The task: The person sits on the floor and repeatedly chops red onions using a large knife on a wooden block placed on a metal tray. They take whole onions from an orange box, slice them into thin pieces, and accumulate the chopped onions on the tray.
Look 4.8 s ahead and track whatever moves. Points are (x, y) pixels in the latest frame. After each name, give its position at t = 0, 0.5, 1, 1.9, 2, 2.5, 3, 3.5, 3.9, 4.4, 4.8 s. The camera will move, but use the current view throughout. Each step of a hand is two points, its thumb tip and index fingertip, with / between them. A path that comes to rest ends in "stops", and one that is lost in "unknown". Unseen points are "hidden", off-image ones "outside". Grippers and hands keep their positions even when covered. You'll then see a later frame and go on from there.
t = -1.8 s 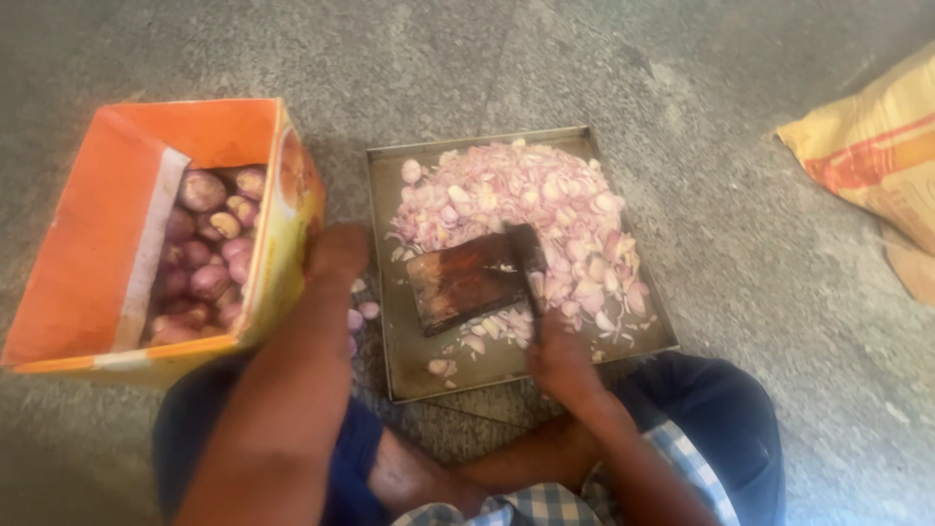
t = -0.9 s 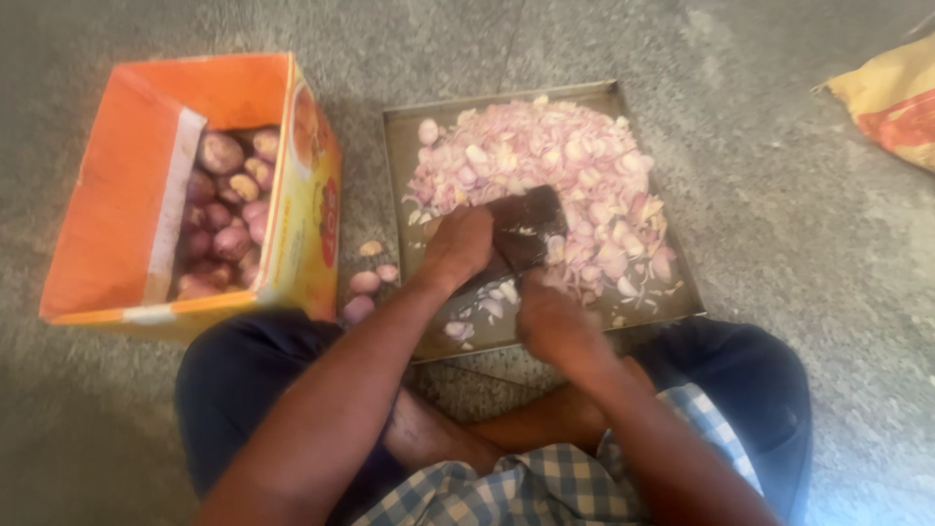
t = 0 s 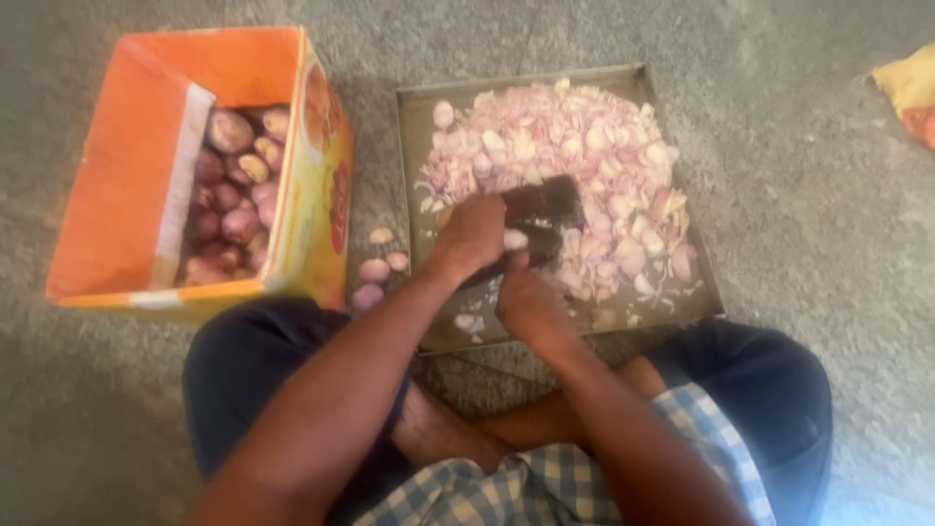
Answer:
large dark knife: (498, 231) (492, 214) (499, 230) (489, 215) (494, 226) (527, 240) (513, 244) (505, 234) (513, 248) (498, 240) (492, 235)
small pale peeled onion: (381, 235) (381, 235) (381, 235) (381, 235) (381, 235) (421, 237) (463, 238) (508, 240) (510, 235) (513, 228) (517, 240)
left hand: (502, 237)/(497, 237) (502, 226)/(497, 226) (495, 228)/(494, 223) (499, 232)/(496, 232) (499, 235)/(495, 233) (427, 218)/(415, 217) (426, 212)/(420, 210) (491, 234)/(491, 229) (491, 213)/(495, 227) (493, 229)/(493, 232) (493, 228)/(495, 227)
right hand: (514, 294)/(530, 264) (510, 294)/(528, 260) (522, 291)/(530, 271) (509, 285)/(521, 268) (510, 287)/(522, 261) (540, 308)/(546, 275) (531, 314)/(542, 286) (522, 305)/(529, 285) (527, 307)/(536, 281) (511, 283)/(524, 255) (511, 290)/(520, 250)

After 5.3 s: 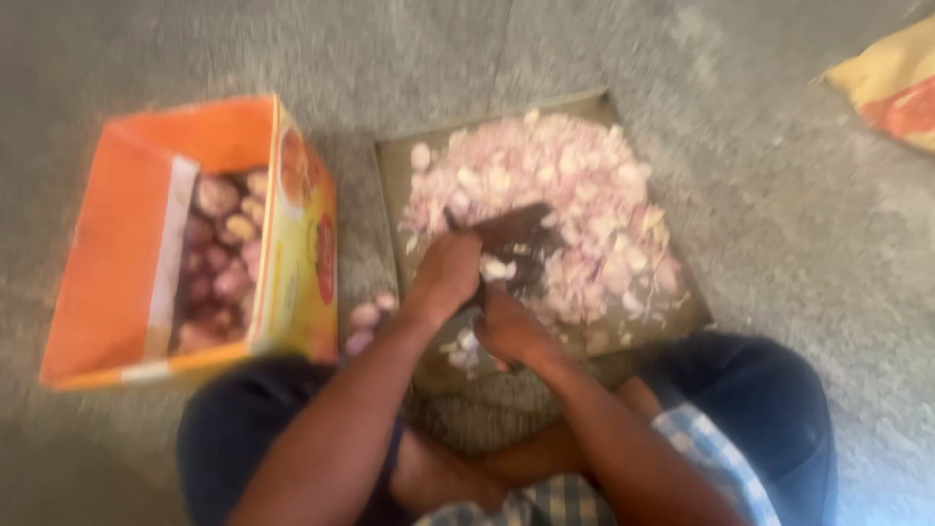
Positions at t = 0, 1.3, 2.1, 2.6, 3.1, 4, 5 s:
large dark knife: (472, 260) (474, 254) (471, 250) (541, 256) (495, 265) (474, 245) (479, 235)
small pink peeled onion: (386, 301) (386, 301) hidden hidden hidden (490, 253) (501, 251)
left hand: (467, 252)/(471, 252) (475, 243)/(477, 241) (434, 238)/(429, 240) (385, 271)/(380, 271) (461, 247)/(466, 243) (479, 242)/(481, 251) (478, 247)/(481, 246)
right hand: (489, 316)/(502, 284) (499, 311)/(511, 277) (501, 318)/(510, 290) (549, 324)/(560, 314) (512, 325)/(523, 301) (501, 307)/(508, 278) (490, 298)/(499, 276)

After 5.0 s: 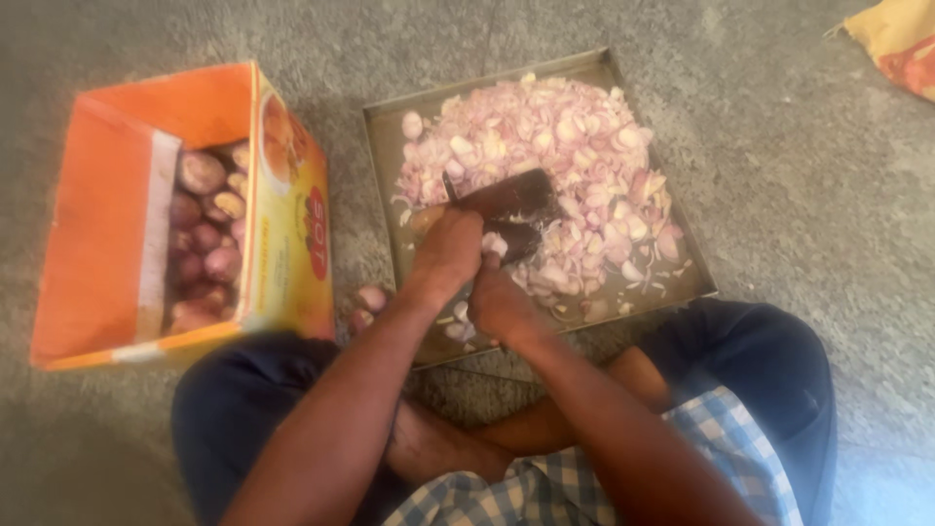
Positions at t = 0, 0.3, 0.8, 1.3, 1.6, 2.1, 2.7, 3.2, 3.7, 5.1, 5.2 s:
large dark knife: (469, 226) (478, 251) (476, 232) (550, 246) (523, 237) (514, 252) (500, 264) (492, 274) (504, 281) (476, 251) (479, 264)
dark wooden chopping block: (491, 222) (491, 222) (491, 222) (480, 245) (482, 255) (499, 250) stops
pink peeled onion: (371, 298) (371, 298) (371, 298) (371, 298) (371, 298) (409, 279) (461, 252) hidden hidden (489, 251) (492, 267)
left hand: (469, 239)/(472, 238) (465, 239)/(470, 237) (461, 243)/(462, 234) (461, 301)/(457, 216) (464, 306)/(465, 217) (409, 266)/(403, 262) (455, 260)/(455, 242) (472, 253)/(470, 250) (475, 254)/(476, 262) (491, 265)/(479, 255) (470, 253)/(480, 256)
right hand: (482, 291)/(491, 268) (497, 297)/(508, 264) (489, 299)/(499, 265) (555, 310)/(575, 281) (538, 308)/(558, 264) (542, 316)/(551, 286) (522, 328)/(534, 309) (520, 336)/(525, 302) (527, 332)/(532, 304) (496, 297)/(505, 257) (502, 312)/(509, 275)

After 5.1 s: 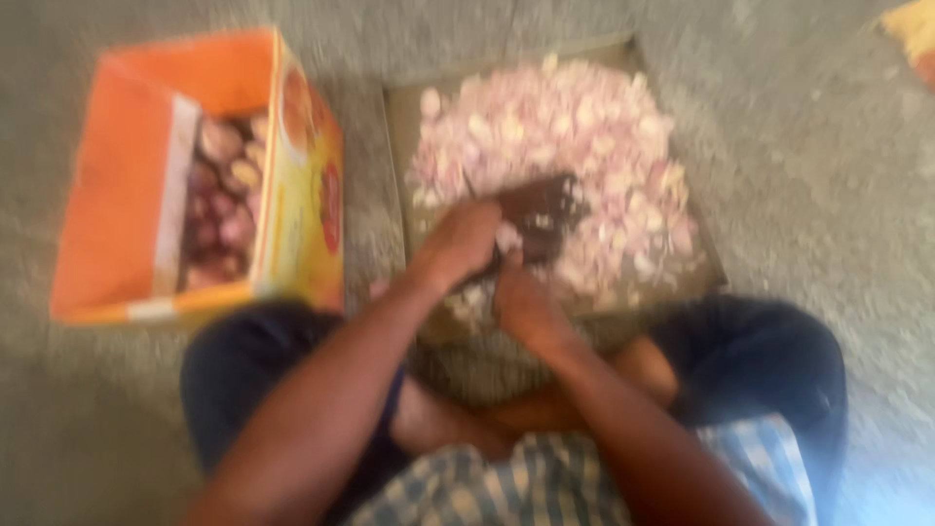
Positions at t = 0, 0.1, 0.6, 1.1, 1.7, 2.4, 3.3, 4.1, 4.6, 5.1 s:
large dark knife: (492, 234) (494, 247) (493, 242) (502, 237) (519, 248) (511, 238) (496, 240) (573, 200) (558, 247) (518, 255)
pink peeled onion: (505, 235) (508, 251) (518, 240) (534, 238) (544, 235) (542, 236) (517, 243) hidden hidden hidden
purple peeled onion: (380, 291) (380, 291) (380, 291) (380, 291) (380, 291) (380, 291) (380, 291) hidden hidden (500, 249)
left hand: (507, 248)/(495, 238) (486, 236)/(496, 239) (496, 220)/(499, 228) (500, 245)/(504, 237) (510, 246)/(510, 239) (508, 241)/(505, 236) (500, 244)/(502, 238) (457, 190)/(451, 185) (506, 202)/(509, 198) (500, 243)/(495, 241)
right hand: (509, 282)/(521, 242) (515, 296)/(524, 260) (510, 290)/(524, 254) (520, 295)/(528, 272) (540, 302)/(544, 274) (531, 302)/(541, 273) (521, 284)/(529, 254) (633, 254)/(646, 230) (586, 287)/(595, 262) (547, 315)/(551, 294)

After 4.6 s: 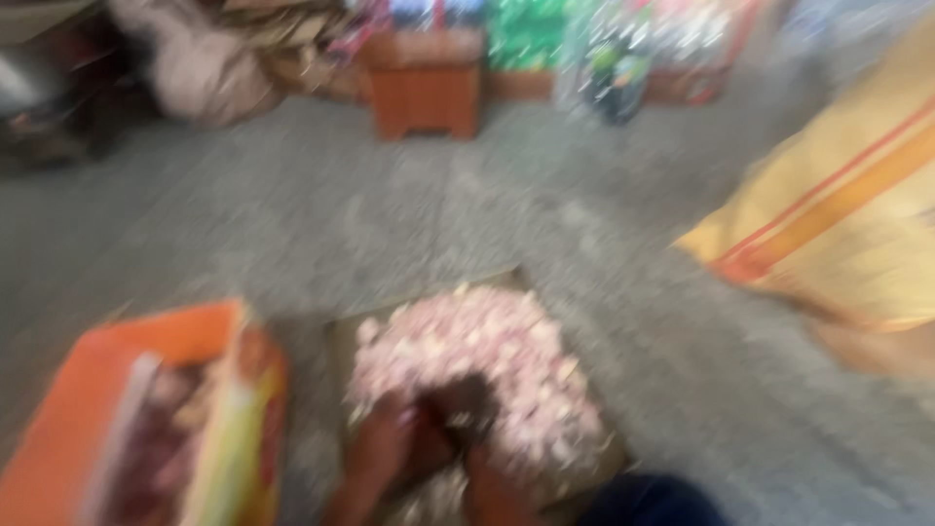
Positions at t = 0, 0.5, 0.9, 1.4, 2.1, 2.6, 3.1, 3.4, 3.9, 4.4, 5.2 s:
large dark knife: (456, 424) (418, 437) (419, 449) (395, 412) (401, 443) (393, 424) (390, 411) (389, 416) (395, 416) (388, 421) (395, 432)
purple peeled onion: hidden (404, 434) (407, 443) (414, 423) (417, 424) (409, 411) (414, 413) (418, 416) (413, 413) (409, 419) (411, 422)
left hand: (395, 392)/(399, 387) (397, 429)/(393, 428) (396, 430)/(396, 426) (395, 427)/(399, 427) (393, 428)/(395, 428) (391, 421)/(396, 416) (396, 414)/(401, 412) (398, 410)/(402, 405) (400, 429)/(393, 410) (394, 434)/(387, 409) (400, 414)/(391, 404)
right hand: (485, 459)/(491, 433) (451, 497)/(453, 474) (454, 508)/(456, 471) (423, 489)/(433, 452) (415, 474)/(423, 456) (406, 478)/(417, 451) (415, 476)/(424, 442) (400, 473)/(416, 449) (426, 467)/(432, 444) (419, 473)/(420, 447) (413, 468)/(419, 445)

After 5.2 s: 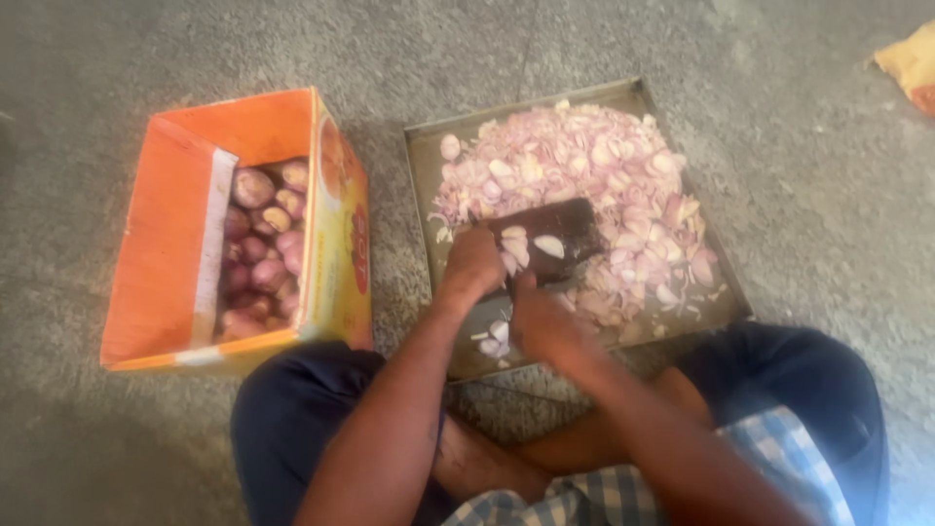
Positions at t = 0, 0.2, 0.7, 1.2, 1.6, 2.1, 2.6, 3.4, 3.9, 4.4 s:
large dark knife: (500, 263) (488, 240) (513, 232) (582, 233) (614, 200) (621, 203) (605, 219) (586, 230) (574, 232) (563, 227)
dark wooden chopping block: (533, 245) (533, 245) (533, 245) (515, 239) (521, 243) (551, 251) stops
left hand: (502, 246)/(492, 236) (505, 243)/(499, 244) (502, 249)/(498, 241) (494, 279)/(484, 213) (506, 295)/(501, 211) (436, 316)/(420, 308) (435, 243)/(442, 243) (335, 195)/(302, 174) (346, 198)/(337, 183) (343, 200)/(342, 185)
right hand: (518, 299)/(523, 279) (513, 291)/(522, 270) (543, 300)/(548, 274) (597, 299)/(611, 280) (612, 278)/(631, 265) (623, 280)/(637, 278) (608, 285)/(624, 275) (593, 287)/(604, 267) (584, 291)/(590, 263) (573, 295)/(587, 274)

